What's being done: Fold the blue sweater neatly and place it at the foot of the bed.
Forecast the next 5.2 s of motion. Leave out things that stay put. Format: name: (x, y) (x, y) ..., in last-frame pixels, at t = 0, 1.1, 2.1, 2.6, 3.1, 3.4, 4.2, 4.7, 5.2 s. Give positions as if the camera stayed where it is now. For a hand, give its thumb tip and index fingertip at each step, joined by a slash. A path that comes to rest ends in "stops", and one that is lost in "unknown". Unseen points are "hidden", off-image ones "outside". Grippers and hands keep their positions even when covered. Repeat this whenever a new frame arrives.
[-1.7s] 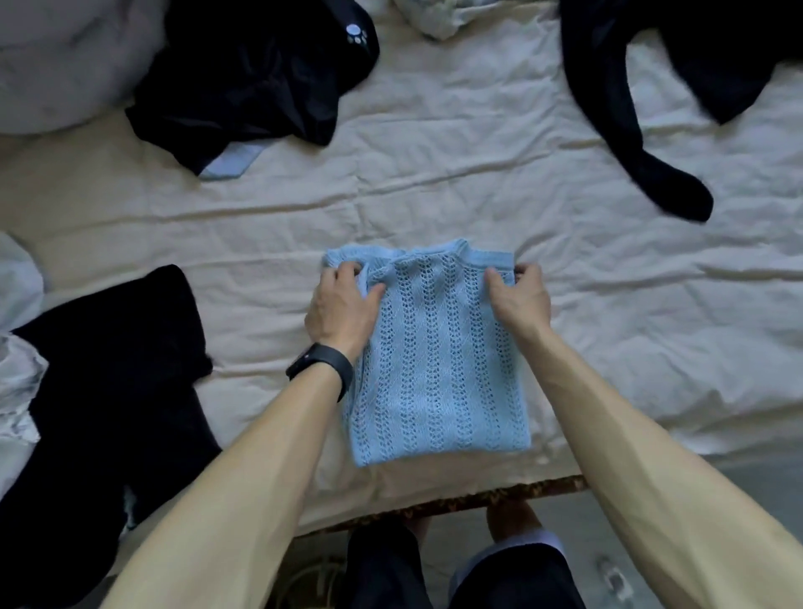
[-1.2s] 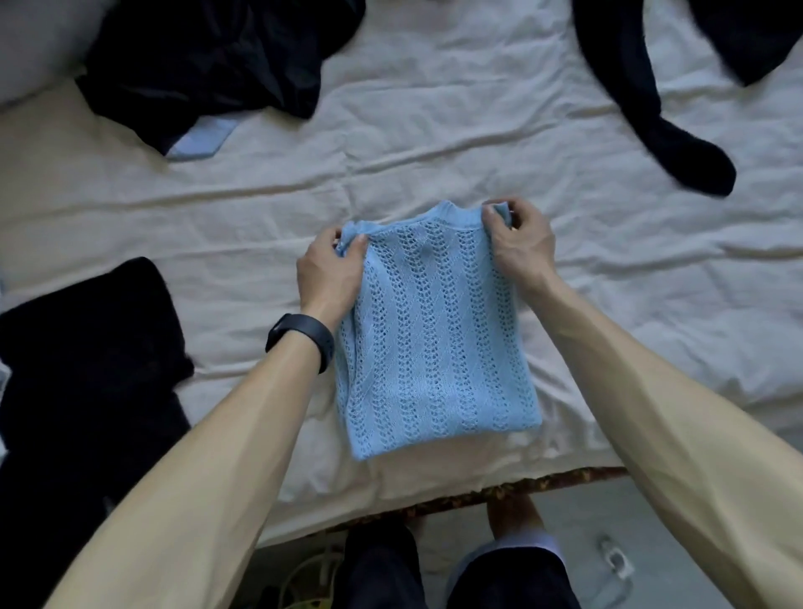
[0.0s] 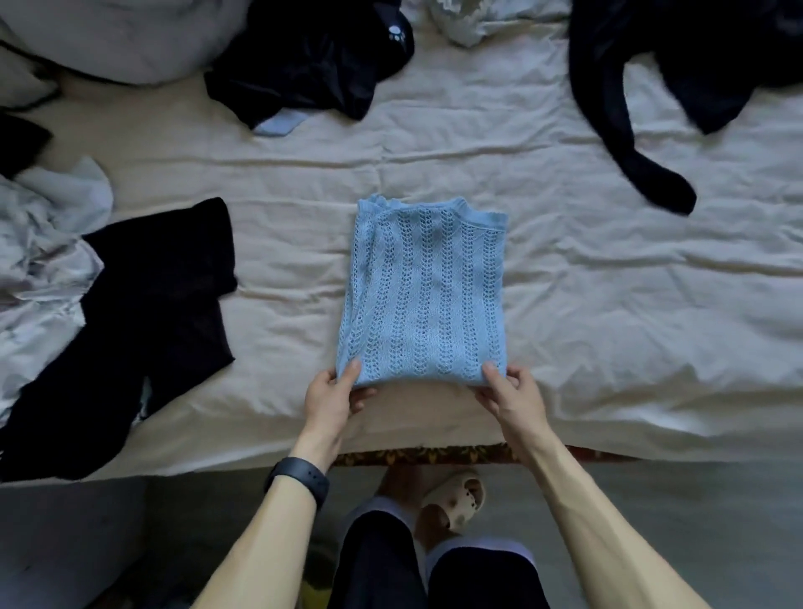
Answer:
light blue knit sweater: (424, 291) (447, 384) (450, 378) (717, 319) hidden hidden hidden hidden hidden
left hand: (357, 361)/(358, 366) (378, 374)/(373, 373) (399, 318)/(387, 327) (638, 108)/(588, 166) unknown
right hand: (485, 367)/(491, 371) (501, 387)/(514, 387) (520, 355)/(517, 370) outside unknown

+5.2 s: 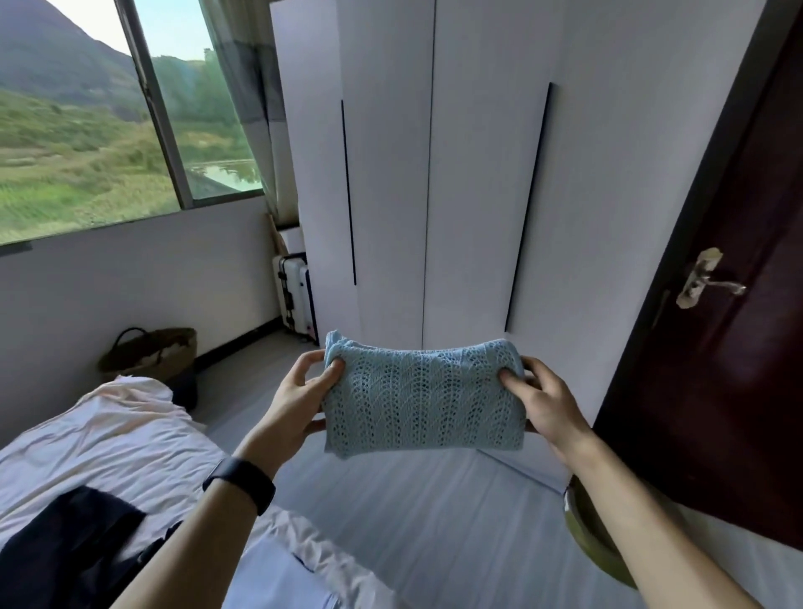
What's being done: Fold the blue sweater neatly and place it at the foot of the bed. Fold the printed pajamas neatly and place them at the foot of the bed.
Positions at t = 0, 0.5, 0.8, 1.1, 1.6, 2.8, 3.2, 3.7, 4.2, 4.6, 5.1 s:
light blue knit sweater: (423, 397) (451, 358) (406, 380) (357, 406) (342, 477) (267, 590) (267, 599) outside (275, 602) stops
left hand: (344, 361)/(343, 356) (397, 344)/(388, 349) (353, 382)/(348, 386) (307, 426)/(302, 431) (322, 532)/(323, 543) outside (281, 589)/outside (284, 601)/outside (278, 589)/outside outside outside
right hand: (502, 370)/(499, 361) (490, 326)/(487, 321) (433, 344)/(429, 341) (372, 365)/(369, 364) (325, 439)/(322, 442) (228, 564)/(218, 567) (257, 589)/outside (263, 599)/outside (248, 575)/outside (229, 563)/(208, 597) (315, 551)/(265, 600)

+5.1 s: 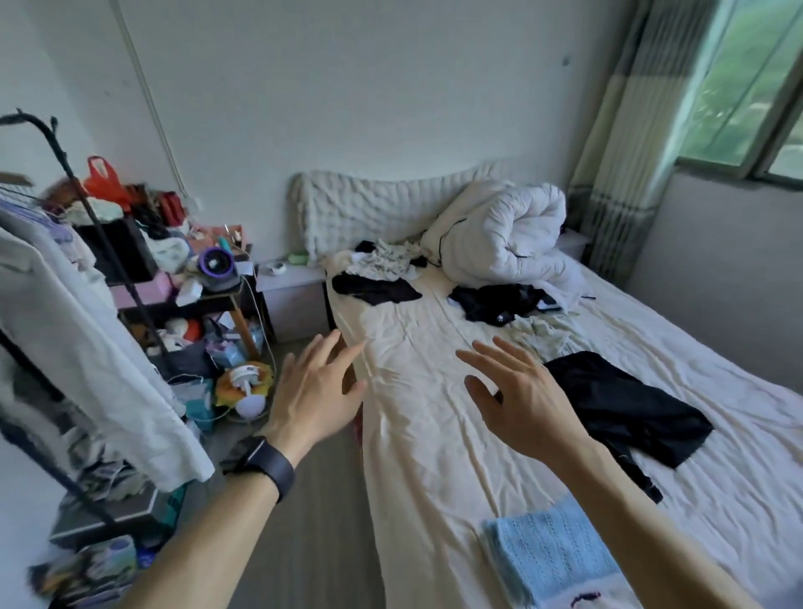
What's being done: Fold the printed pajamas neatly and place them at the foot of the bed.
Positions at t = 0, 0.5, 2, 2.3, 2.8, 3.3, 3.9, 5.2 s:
cream printed pajama top: (386, 260) (386, 260) (386, 260) (386, 260) (386, 260) (386, 260) (386, 254) (403, 186)
left hand: (363, 375)/(361, 335) (289, 247)/(294, 218) (306, 180)/(312, 176) (328, 206)/(333, 201) (346, 238)/(354, 239) (358, 256)/(364, 257) (381, 247)/(385, 250) (417, 136)/(417, 137)
right hand: (470, 379)/(459, 352) (391, 234)/(389, 220) (352, 175)/(356, 176) (356, 195)/(360, 198) (365, 235)/(369, 236) (374, 267)/(379, 270) (375, 280)/(385, 284) (422, 156)/(421, 159)

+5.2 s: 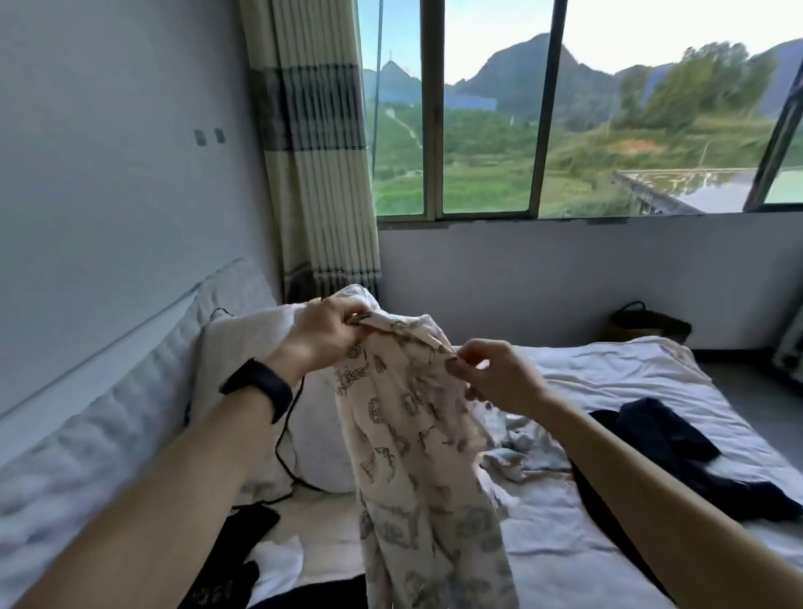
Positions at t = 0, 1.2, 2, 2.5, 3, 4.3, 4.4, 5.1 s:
cream printed pajama top: (420, 458) (549, 438) (480, 449) (465, 551) (474, 603) (448, 534) (445, 549) (459, 591)
left hand: (377, 326)/(380, 327) (532, 401)/(507, 409) (417, 321)/(426, 330) (371, 455)/(392, 458) (394, 521)/(401, 529) (368, 429)/(360, 443) (352, 447)/(360, 445) (358, 478)/(364, 490)
right hand: (449, 363)/(458, 371) (610, 218)/(596, 246) (575, 364)/(581, 382) (567, 461)/(559, 465) (604, 538)/(595, 532) (580, 468)/(582, 481) (572, 451)/(595, 469) (595, 510)/(612, 534)

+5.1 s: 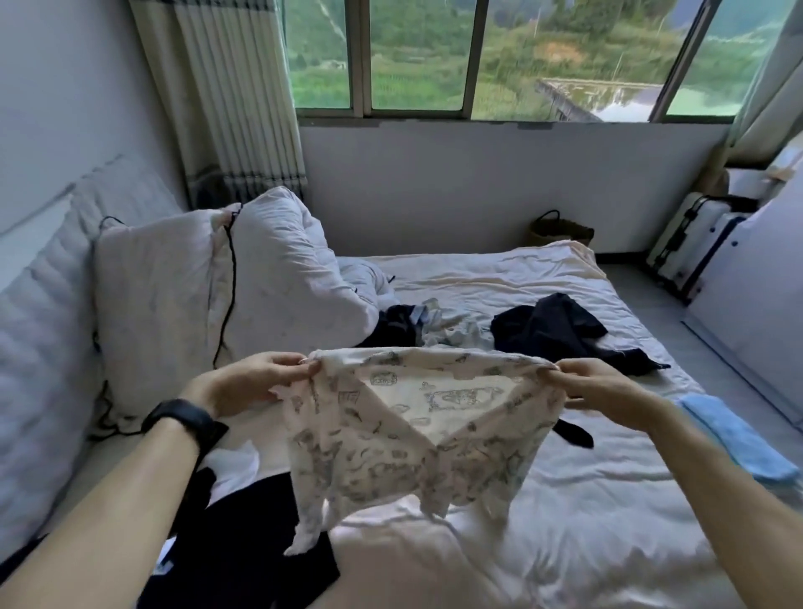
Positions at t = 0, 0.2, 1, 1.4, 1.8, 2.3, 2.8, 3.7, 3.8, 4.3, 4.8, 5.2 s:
cream printed pajama top: (420, 446) (453, 451) (550, 588) (554, 562) (471, 466) (441, 487) (448, 492) (456, 510) (458, 512) (453, 518) (451, 514) (441, 513)
left hand: (320, 366)/(325, 379) (336, 370)/(340, 385) (392, 486)/(373, 482) (399, 449)/(377, 457) (381, 378)/(365, 387) (407, 524)/(388, 512) (387, 588)/(353, 598) outside outside outside outside (507, 541)/(498, 511)
right hand: (534, 366)/(545, 384) (572, 369)/(551, 382) (680, 492)/(693, 511) (652, 452)/(668, 459) (522, 371)/(533, 377) (508, 504)/(522, 498) (538, 569)/(549, 586) (554, 607)/(556, 608) (565, 597)/(570, 608) outside outside (564, 541)/(595, 530)

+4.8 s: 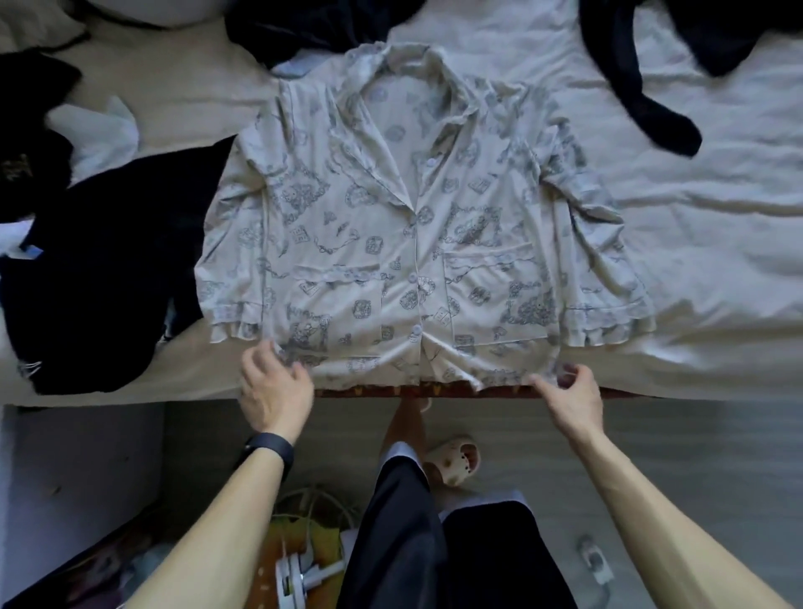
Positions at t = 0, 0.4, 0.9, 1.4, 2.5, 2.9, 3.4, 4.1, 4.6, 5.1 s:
cream printed pajama top: (418, 232) (408, 230) (445, 193) (509, 159) (678, 171) (637, 194) (654, 118) (384, 219) (390, 215) (428, 198)
left hand: (298, 366)/(269, 345) (493, 275)/(492, 236) (518, 239)/(510, 196) (646, 149)/(637, 121) outside (800, 161)/(795, 145) outside (296, 316)/(295, 307) (408, 175)/(407, 162) (516, 84)/(501, 87)
right hand: (529, 375)/(559, 371) (579, 283)/(635, 275) outside outside/(793, 232) outside (793, 190)/(789, 221) (788, 139)/outside (364, 366)/(345, 339) (502, 194)/(510, 212) (529, 187)/(524, 200)

